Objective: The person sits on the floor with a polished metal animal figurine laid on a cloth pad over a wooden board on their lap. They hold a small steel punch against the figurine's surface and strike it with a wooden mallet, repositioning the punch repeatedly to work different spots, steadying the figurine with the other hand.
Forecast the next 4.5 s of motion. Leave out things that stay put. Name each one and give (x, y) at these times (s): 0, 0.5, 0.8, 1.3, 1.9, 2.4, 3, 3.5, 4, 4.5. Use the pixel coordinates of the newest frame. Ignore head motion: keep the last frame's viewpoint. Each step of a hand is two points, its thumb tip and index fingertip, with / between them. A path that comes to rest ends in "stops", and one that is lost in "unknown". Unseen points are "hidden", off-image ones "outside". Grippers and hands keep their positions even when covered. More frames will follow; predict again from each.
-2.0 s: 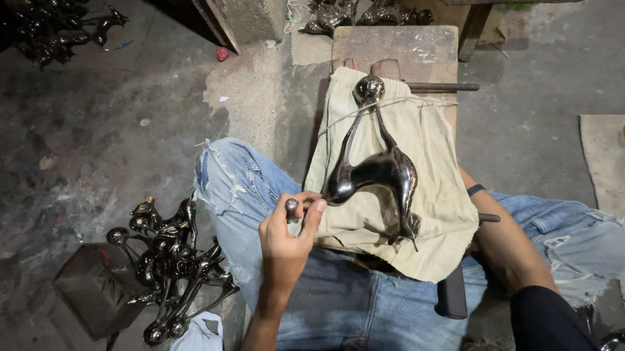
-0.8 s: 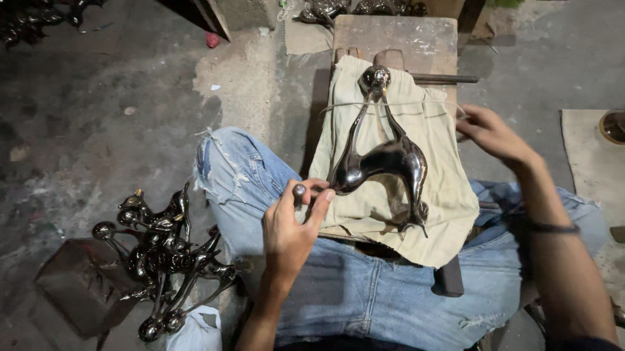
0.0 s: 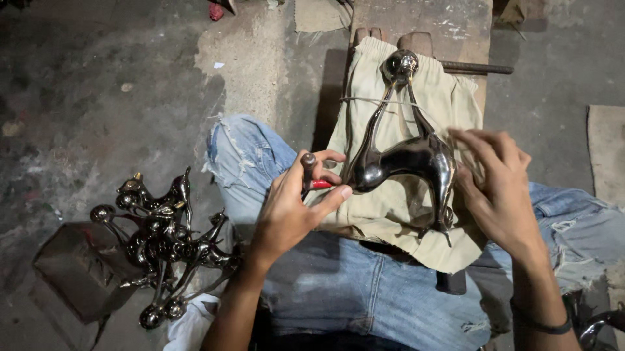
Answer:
steel punch with red band: (309, 172) (290, 179) (275, 184) (331, 141) (407, 216) (424, 242) (411, 244) (395, 236) (357, 208) (334, 172)
flat wooden mallet: (451, 282) (451, 282) (448, 272) (542, 253) (549, 260) (540, 274) (540, 331) (474, 263) (472, 262) (499, 266)
left hand: (348, 188)/(330, 170) (322, 190)/(309, 184) (279, 177)/(271, 172) (331, 170)/(334, 128) (379, 193)/(407, 200) (408, 208)/(434, 221) (387, 214)/(413, 227) (383, 210)/(398, 222) (356, 197)/(367, 198) (353, 188)/(349, 173)
right hand: (459, 171)/(456, 135) (539, 237)/(554, 225) (465, 236)/(474, 222) (579, 252)/(568, 231) (569, 256)/(559, 260) (525, 261)/(525, 262) (532, 281)/(537, 270) (515, 270)/(526, 247) (501, 268)/(514, 224) (470, 270)/(495, 247)

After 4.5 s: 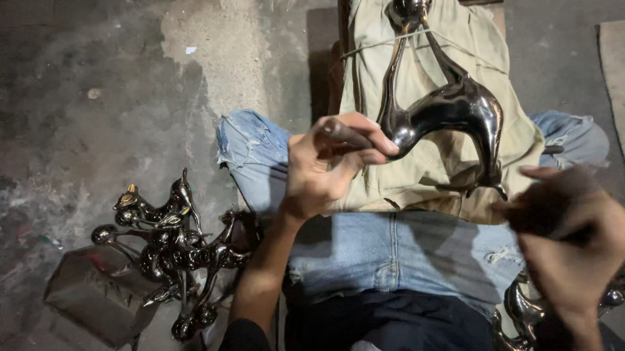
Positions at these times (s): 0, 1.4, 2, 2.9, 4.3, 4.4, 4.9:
steel punch with red band: (350, 137) hidden (361, 173) (385, 190) (403, 165) (398, 147) (459, 155)
flat wooden mallet: (552, 205) (463, 175) (496, 154) (475, 201) (586, 229) (583, 237) (561, 235)
left hand: (374, 151)/(368, 134) (376, 177)/(386, 155) (397, 178)/(368, 146) (391, 172)/(396, 162) (409, 162)/(428, 165) (392, 141)/(422, 135) (404, 140)/(484, 135)
right hand: (509, 215)/(535, 185) (501, 149)/(420, 123) (536, 162)/(530, 96) (547, 189)/(503, 163) (537, 234)/(563, 204) (550, 230)/(576, 213) (545, 218)/(574, 202)

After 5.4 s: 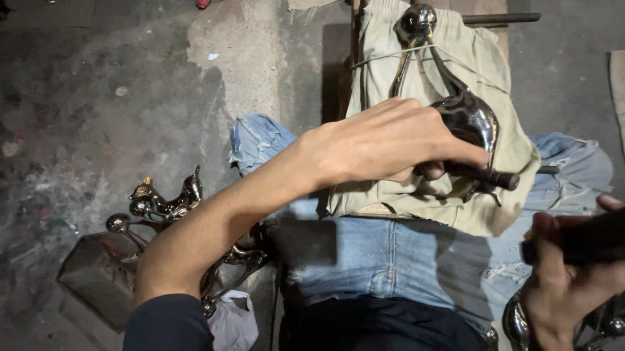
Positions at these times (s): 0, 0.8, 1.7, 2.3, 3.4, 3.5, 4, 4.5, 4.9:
steel punch with red band: (478, 174) (454, 161) (369, 147) (362, 116) (369, 133) (374, 130) (379, 136) (398, 127) (411, 142)
flat wooden mallet: (578, 239) (581, 183) (611, 199) (512, 164) (601, 158) (602, 157) (480, 150) (522, 119) (504, 157)
left hand: (420, 154)/(495, 155) (423, 170)/(452, 148) (387, 150)/(391, 143) (392, 130)/(388, 122) (383, 134)/(384, 128) (380, 133)/(384, 127) (378, 143)/(382, 128) (402, 161)/(400, 122) (382, 156)/(404, 130)
right hand: (534, 231)/(594, 213) (590, 212)/(572, 210) (595, 202)/(582, 214) (480, 205)/(517, 174) (543, 194)/(562, 169) (561, 186)/(541, 177) (517, 123)/(505, 149) (498, 111)/(491, 135) (556, 176)/(551, 158)

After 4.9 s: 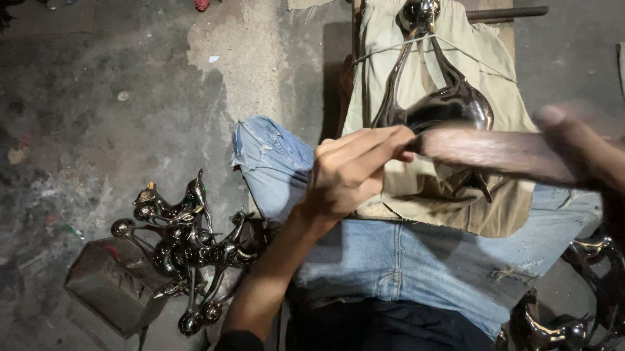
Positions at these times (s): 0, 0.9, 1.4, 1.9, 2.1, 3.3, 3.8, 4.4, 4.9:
steel punch with red band: (412, 144) (441, 173) (406, 121) (459, 111) (462, 113) (431, 111) (359, 126) (365, 138) (374, 134)
flat wooden mallet: (508, 156) (574, 213) (603, 198) (589, 156) (605, 178) (603, 121) (589, 79) (463, 97) (450, 93)
left hand: (384, 158)/(405, 131) (398, 156)/(426, 153) (403, 125)/(419, 117) (431, 132)/(467, 94) (433, 132)/(472, 97) (391, 130)/(426, 106) (378, 137)/(376, 131) (383, 138)/(377, 137) (376, 131)/(380, 125)
right hand: (562, 175)/(556, 156) (564, 219)/(564, 174) (551, 224)/(562, 197) (553, 206)/(554, 197) (564, 187)/(570, 163) (551, 137)/(552, 107) (559, 145)/(558, 108) (509, 112)/(486, 63) (529, 76)/(467, 42)

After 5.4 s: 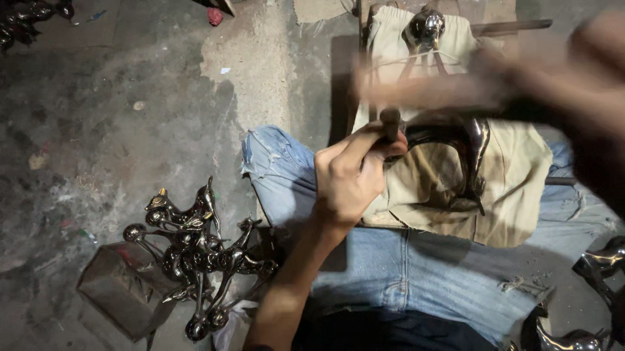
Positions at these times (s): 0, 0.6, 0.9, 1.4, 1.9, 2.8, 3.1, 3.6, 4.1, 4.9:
steel punch with red band: (390, 125) (418, 138) (434, 144) (447, 150) (434, 104) (446, 106) (442, 104) (428, 108) (438, 137) (448, 156)
flat wooden mallet: (459, 93) (598, 128) (559, 129) (536, 166) (552, 145) (601, 82) (591, 78) (533, 101) (601, 166) (539, 172)
left hand: (383, 141)/(392, 127) (389, 151)/(409, 129) (385, 150)/(422, 135) (399, 143)/(438, 137) (410, 124)/(437, 97) (421, 124)/(448, 98) (404, 121)/(440, 93) (390, 133)/(417, 102) (398, 143)/(427, 127) (394, 142)/(441, 141)
right hand: (543, 99)/(508, 64) (592, 124)/(582, 96) (599, 148)/(602, 122) (590, 180)/(596, 158) unknown

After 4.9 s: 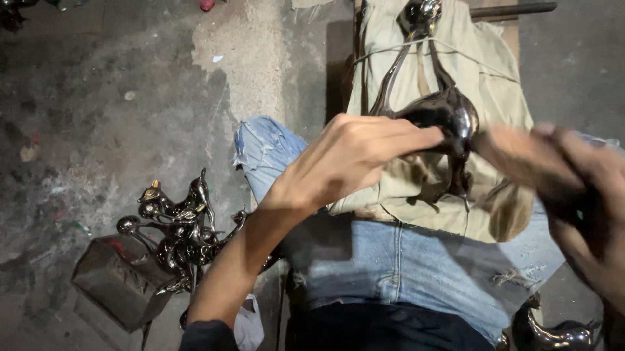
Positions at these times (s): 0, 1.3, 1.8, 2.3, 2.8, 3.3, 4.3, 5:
steel punch with red band: (441, 148) (363, 151) (364, 135) (398, 111) (411, 114) (427, 125) (458, 109) (464, 113)
flat wooden mallet: (535, 164) (342, 121) (366, 89) (477, 69) outside (528, 107) (593, 170) (547, 96)
left hand: (387, 133)/(435, 132) (374, 137)/(364, 131) (373, 126)/(373, 119) (377, 127)/(393, 102) (379, 130)/(407, 104) (383, 140)/(418, 116) (441, 129)/(478, 97) (426, 119)/(458, 109)
right hand: (554, 189)/(567, 174) (472, 85)/(368, 87) (497, 56)/(376, 35) (549, 82)/(531, 29) (568, 115)/(568, 87) (574, 151)/(575, 117) (562, 176)/(563, 176) (568, 118)/(567, 124)

